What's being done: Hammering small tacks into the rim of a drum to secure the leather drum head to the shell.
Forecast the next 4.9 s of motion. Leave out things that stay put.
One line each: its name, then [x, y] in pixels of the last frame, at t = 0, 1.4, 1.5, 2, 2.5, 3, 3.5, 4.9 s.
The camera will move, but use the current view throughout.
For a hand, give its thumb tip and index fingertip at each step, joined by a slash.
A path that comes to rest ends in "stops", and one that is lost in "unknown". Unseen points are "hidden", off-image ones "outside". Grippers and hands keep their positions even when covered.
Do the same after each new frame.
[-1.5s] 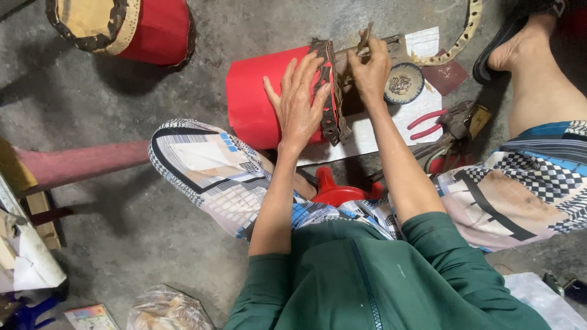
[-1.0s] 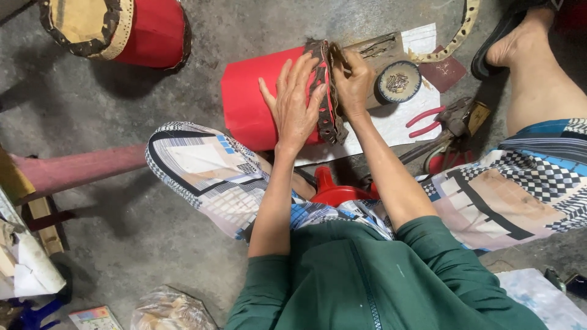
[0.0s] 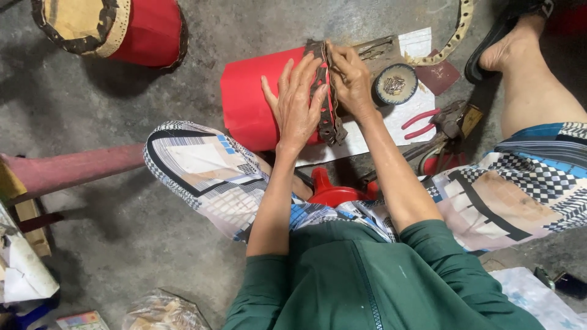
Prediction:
right hand: [335, 65]/[327, 42] [336, 60]/[328, 45] [338, 62]/[329, 45] [342, 62]/[332, 48] [340, 63]/[329, 46] [344, 49]/[343, 43] [345, 52]/[339, 46] [352, 66]/[339, 42]

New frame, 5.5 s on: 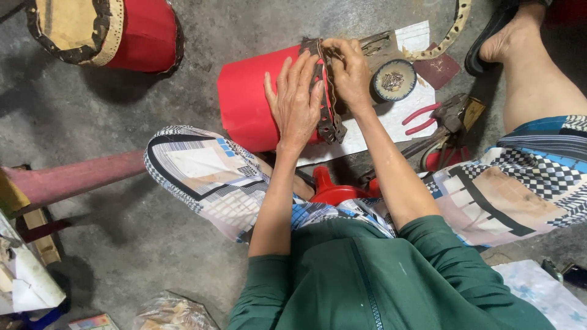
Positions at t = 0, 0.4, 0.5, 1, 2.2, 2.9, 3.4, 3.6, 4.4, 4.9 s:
left hand: [320, 81]/[315, 57] [321, 81]/[315, 56] [321, 81]/[314, 56] [321, 80]/[314, 56] [317, 78]/[314, 54] [315, 80]/[311, 56] [315, 79]/[309, 54] [313, 79]/[309, 54] [313, 82]/[310, 57] [313, 79]/[298, 54]
right hand: [337, 58]/[325, 43] [333, 50]/[330, 48] [332, 49]/[330, 48] [331, 52]/[325, 45] [324, 49]/[319, 41] [321, 48]/[316, 42] [330, 61]/[320, 47] [328, 54]/[324, 41] [317, 64]/[325, 36] [332, 53]/[344, 32]

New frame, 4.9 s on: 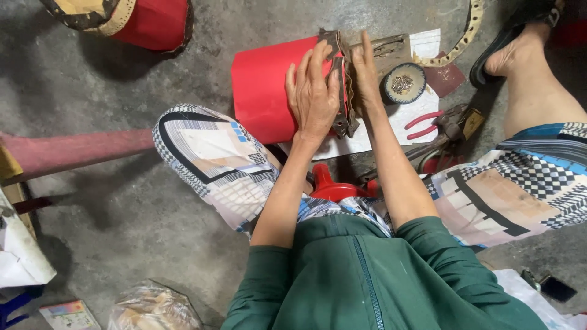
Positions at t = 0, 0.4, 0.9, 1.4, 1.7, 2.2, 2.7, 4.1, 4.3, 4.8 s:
dark brown perforated leather strip: [342, 97] [340, 96] [341, 97] [341, 102] [337, 100] [335, 97] [344, 102] [342, 104] [342, 110] [342, 113]
left hand: [333, 72]/[323, 44] [329, 72]/[322, 44] [335, 61]/[325, 45] [331, 53]/[325, 34] [313, 54]/[316, 28] [324, 60]/[328, 42] [341, 70]/[336, 72] [331, 90]/[332, 100] [334, 90]/[334, 106] [332, 93]/[347, 91]
right hand: [354, 47]/[364, 29] [340, 60]/[334, 34] [336, 59]/[343, 32] [342, 56]/[345, 46] [336, 58]/[333, 53] [338, 62]/[337, 57] [338, 64]/[347, 53] [339, 93]/[345, 88] [342, 97]/[347, 93] [348, 92]/[350, 92]

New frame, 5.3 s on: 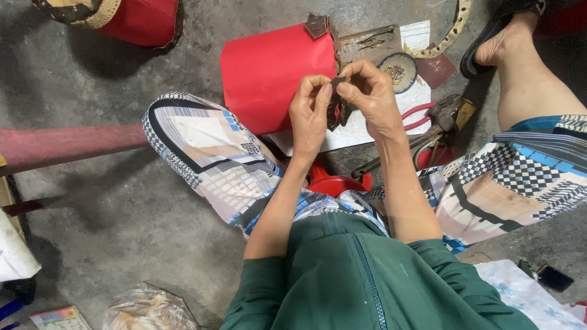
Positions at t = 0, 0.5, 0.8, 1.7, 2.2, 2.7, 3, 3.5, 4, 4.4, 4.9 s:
dark brown perforated leather strip: [337, 102] [336, 109] [334, 104] [335, 102] [333, 106] [337, 103] [317, 104] [317, 104] [317, 104] [317, 104] [324, 94]
left hand: [330, 87]/[331, 86] [332, 88]/[336, 99] [330, 84]/[330, 88] [324, 80]/[327, 88] [325, 81]/[329, 95] [305, 49]/[310, 37] [314, 34]/[319, 27] [315, 33]/[316, 33] [304, 46]/[320, 23] [286, 54]/[289, 51] [320, 77]/[317, 79]
right hand: [337, 84]/[343, 79] [340, 92]/[344, 89] [329, 89]/[335, 78] [335, 75]/[334, 82] [342, 75]/[336, 89] [342, 71]/[350, 89] [354, 46]/[352, 68] [328, 30]/[333, 27] [358, 33]/[355, 14] [377, 35]/[375, 29] [327, 67]/[332, 40]

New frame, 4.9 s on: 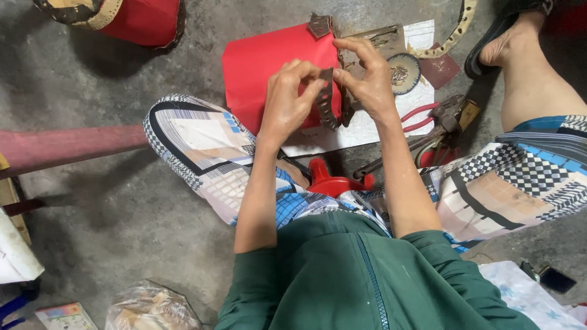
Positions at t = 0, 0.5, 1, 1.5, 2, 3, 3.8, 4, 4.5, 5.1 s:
dark brown perforated leather strip: [326, 99] [331, 88] [331, 83] [330, 84] [330, 83] [327, 79] [328, 74] [329, 74] [332, 81] [332, 75]
left hand: [322, 81]/[319, 83] [330, 58]/[328, 59] [322, 46]/[320, 50] [324, 46]/[322, 49] [327, 48]/[305, 15] [328, 47]/[323, 26] [329, 41]/[327, 25] stops
right hand: [329, 71]/[334, 44] [330, 68]/[337, 43] [334, 67]/[337, 40] [330, 65]/[337, 40] [330, 64]/[338, 41] [339, 61]/[342, 40] [324, 84]/[338, 72] [327, 82]/[338, 73] [356, 83]/[359, 82] [330, 89]/[340, 81]

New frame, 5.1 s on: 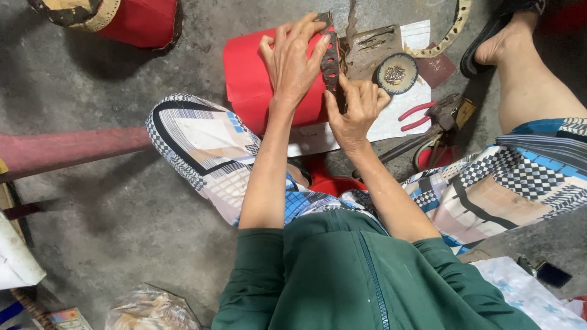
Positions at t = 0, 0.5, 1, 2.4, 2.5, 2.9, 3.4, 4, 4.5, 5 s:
dark brown perforated leather strip: [331, 73] [330, 73] [329, 70] [329, 77] [329, 77] [331, 75] [330, 81] [329, 83] [320, 85] [322, 89]
left hand: [327, 37]/[324, 26] [341, 49]/[323, 29] [328, 38]/[330, 17] [323, 38]/[328, 23] [323, 38]/[328, 23] [324, 40]/[332, 27] [319, 51]/[337, 48] [315, 53]/[335, 48] [307, 58]/[326, 54] [311, 68]/[329, 64]
right hand: [329, 87]/[339, 79] [328, 87]/[337, 77] [328, 87]/[339, 78] [349, 74]/[350, 57] [343, 77]/[346, 57] [329, 86]/[339, 61] [376, 82]/[374, 73] [344, 103]/[342, 96] [351, 81]/[357, 71] [352, 38]/[347, 28]

